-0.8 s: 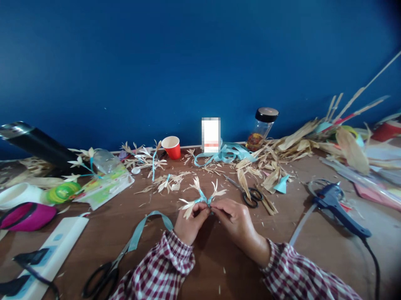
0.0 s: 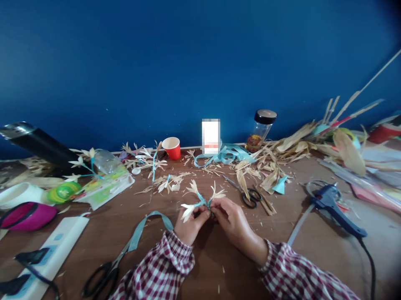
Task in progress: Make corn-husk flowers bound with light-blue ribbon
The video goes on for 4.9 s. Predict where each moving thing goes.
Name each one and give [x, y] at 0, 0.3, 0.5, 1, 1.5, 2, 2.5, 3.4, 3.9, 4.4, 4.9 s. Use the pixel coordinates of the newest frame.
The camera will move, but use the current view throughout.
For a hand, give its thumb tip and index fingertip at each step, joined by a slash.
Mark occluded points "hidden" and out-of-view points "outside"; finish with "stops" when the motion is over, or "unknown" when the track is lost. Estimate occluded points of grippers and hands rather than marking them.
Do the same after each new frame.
corn-husk flower sprig with blue-wrapped stems: [204, 201] [206, 200] [207, 200] [208, 201] [209, 200] [209, 198] [207, 197] [210, 195] [205, 193] stops
right hand: [214, 209]/[211, 212] [215, 206]/[211, 210] [216, 208]/[210, 210] [216, 210]/[213, 212] [216, 208]/[220, 217] [213, 205]/[218, 213] [210, 209]/[214, 210] [213, 204]/[216, 211] [213, 207]/[212, 206] [212, 209]/[212, 208] [212, 209]/[215, 213]

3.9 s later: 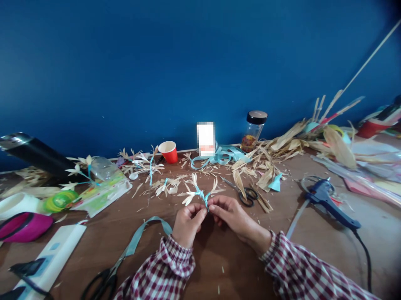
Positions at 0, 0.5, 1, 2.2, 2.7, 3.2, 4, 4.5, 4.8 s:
corn-husk flower sprig with blue-wrapped stems: [201, 194] [200, 195] [200, 196] [205, 202] [205, 202] [205, 206] stops
light-blue ribbon strip: [164, 223] [164, 223] [164, 223] [164, 223] [164, 223] [164, 223] [156, 233] [161, 232] [163, 233]
left hand: [206, 208]/[204, 212] [205, 207]/[204, 211] [208, 208]/[206, 213] [206, 216]/[209, 214] [205, 218]/[207, 222] [207, 219]/[208, 228] [191, 222]/[182, 214] [206, 231]/[211, 225] [205, 238]/[210, 229]
right hand: [209, 206]/[208, 207] [208, 209]/[208, 208] [208, 209]/[211, 214] [210, 210]/[215, 218] [210, 212]/[216, 219] [211, 215]/[215, 221] [212, 217]/[218, 217] stops

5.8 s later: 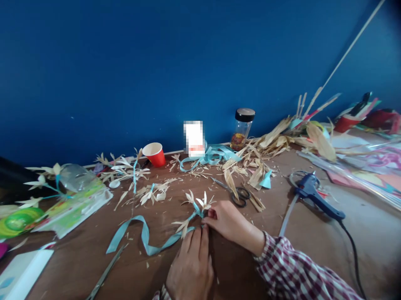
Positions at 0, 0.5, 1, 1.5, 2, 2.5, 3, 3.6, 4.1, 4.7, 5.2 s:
blue hot glue gun: [310, 190] [310, 190] [310, 190] [310, 190] [310, 190] [332, 181] [306, 210] [236, 220] [233, 221] [238, 221] [238, 225]
left hand: [203, 252]/[206, 227] [214, 262]/[212, 234] [219, 263]/[211, 234] [212, 259]/[213, 231] [207, 255]/[213, 231] [207, 255]/[214, 231] [215, 261]/[213, 231] [218, 263]/[212, 230] stops
right hand: [204, 218]/[212, 224] [204, 219]/[212, 224] [204, 219]/[212, 223] [244, 220]/[245, 221] [319, 200]/[321, 192] [343, 196]/[343, 187] [315, 219]/[304, 233] [243, 229]/[247, 239] [240, 232]/[245, 240] [246, 231]/[241, 230] [247, 234]/[237, 223]

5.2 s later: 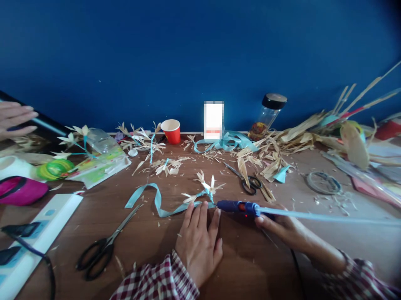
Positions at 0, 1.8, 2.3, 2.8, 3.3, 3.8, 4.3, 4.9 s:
blue hot glue gun: [246, 209] [242, 208] [243, 207] [247, 204] [244, 204] [247, 204] [294, 182] [332, 189]
left hand: [223, 238]/[220, 210] [224, 238]/[220, 210] [223, 238]/[220, 211] [223, 238]/[220, 210] [225, 239]/[220, 209] [222, 238]/[220, 210] [215, 233]/[222, 211] [215, 232]/[222, 210]
right hand: [256, 218]/[245, 207] [252, 217]/[247, 214] [252, 215]/[254, 224] [255, 212]/[256, 223] [255, 212]/[258, 224] [254, 212]/[256, 223] [305, 197]/[301, 182] [333, 200]/[342, 190]

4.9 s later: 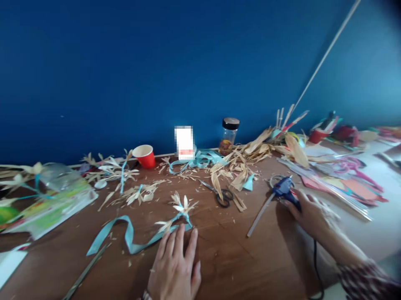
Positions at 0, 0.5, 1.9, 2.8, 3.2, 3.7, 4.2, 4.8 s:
light-blue ribbon strip: [133, 248] [133, 248] [133, 235] [147, 237] stops
left hand: [192, 257]/[197, 230] [198, 262]/[195, 232] [179, 229]/[183, 227] [191, 238]/[190, 234] [189, 232]/[186, 233] [188, 230]/[183, 232] [190, 230]/[182, 235] [190, 230]/[187, 230]
right hand: [288, 199]/[293, 189] [192, 217]/[191, 221] unknown

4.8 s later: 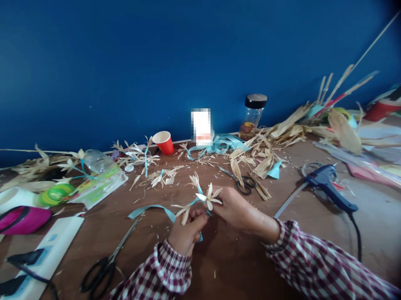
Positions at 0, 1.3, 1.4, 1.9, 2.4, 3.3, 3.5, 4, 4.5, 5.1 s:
corn-husk flower sprig with blue-wrapped stems: [200, 198] [201, 201] [201, 200] [202, 199] [195, 198] [197, 197] [198, 196] [199, 196] [208, 202] [212, 198]
light-blue ribbon strip: [172, 217] [172, 220] [172, 220] [171, 221] [168, 219] [166, 220] [166, 220] [165, 220] [171, 226] [209, 247]
left hand: [211, 214]/[207, 214] [211, 217]/[207, 220] [210, 216]/[208, 219] [210, 214]/[205, 221] [206, 211]/[203, 217] unknown
right hand: [210, 204]/[206, 209] [205, 213]/[209, 199] [205, 211]/[209, 198] [204, 209]/[209, 197] [203, 208]/[202, 209] [201, 210]/[203, 211] [200, 210]/[203, 214] [199, 206]/[205, 212] [211, 212]/[209, 217] [221, 212]/[218, 218]

